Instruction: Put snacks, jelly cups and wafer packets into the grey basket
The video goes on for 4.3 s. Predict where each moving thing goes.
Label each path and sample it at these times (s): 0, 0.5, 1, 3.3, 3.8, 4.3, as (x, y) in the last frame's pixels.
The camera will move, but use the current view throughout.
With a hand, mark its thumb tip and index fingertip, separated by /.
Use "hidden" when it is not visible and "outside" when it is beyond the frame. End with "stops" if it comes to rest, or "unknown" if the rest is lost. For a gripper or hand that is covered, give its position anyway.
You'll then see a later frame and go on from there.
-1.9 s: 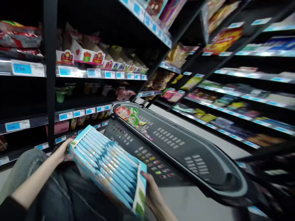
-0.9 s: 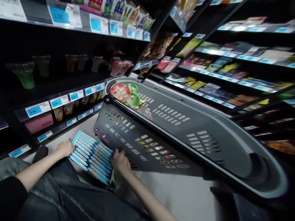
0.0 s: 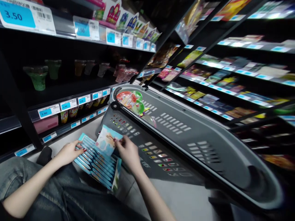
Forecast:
light blue wafer packet: (108, 141) (98, 153) (99, 157) (194, 150) hidden hidden
left hand: (85, 150)/(85, 144) (90, 153)/(91, 150) (91, 161)/(92, 155) (91, 169)/(95, 162) (90, 168)/(95, 162) (88, 167)/(94, 160)
right hand: (113, 140)/(114, 142) (111, 160)/(112, 157) (115, 160)/(115, 158) (198, 146)/(198, 147) (125, 158)/(122, 156) (109, 149)/(109, 150)

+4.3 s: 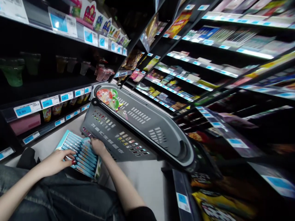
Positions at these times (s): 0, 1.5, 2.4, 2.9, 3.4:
light blue wafer packet: (87, 142) (81, 148) (89, 166) (88, 158) (92, 157)
left hand: (73, 161)/(78, 154) (72, 142)/(72, 140) (85, 181)/(86, 180) (79, 168)/(87, 159) (73, 161)/(83, 152)
right hand: (92, 142)/(92, 143) (94, 150)/(91, 146) (97, 146)/(94, 147) (105, 147)/(101, 148) (112, 153)/(106, 153)

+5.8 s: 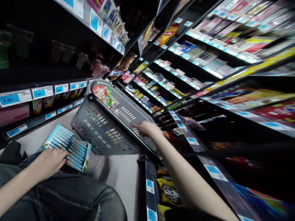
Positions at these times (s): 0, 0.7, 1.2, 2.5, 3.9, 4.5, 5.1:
light blue wafer packet: hidden hidden (82, 134) (74, 142) (72, 150) (155, 123) hidden
left hand: (65, 157)/(68, 157) (57, 155)/(58, 154) (60, 150)/(61, 146) (66, 143)/(66, 134) (67, 145)/(68, 139) (64, 140)/(65, 138) (67, 146)/(68, 143)

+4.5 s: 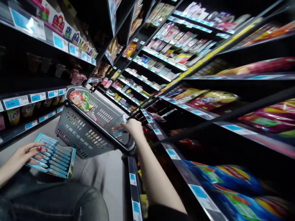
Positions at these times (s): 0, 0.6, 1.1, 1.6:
left hand: (41, 146)/(45, 145) (45, 152)/(47, 150) stops

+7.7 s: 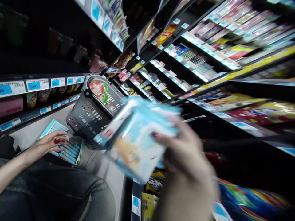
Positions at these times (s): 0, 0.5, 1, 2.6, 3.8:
bunch of light blue wafer packets: (138, 138) (65, 151) (63, 150) hidden (189, 140)
left hand: (60, 139)/(67, 134) (64, 140)/(61, 128) (64, 143)/(60, 125) unknown
right hand: (131, 138)/(137, 121) (77, 137)/(77, 129) (78, 136)/(75, 128) unknown

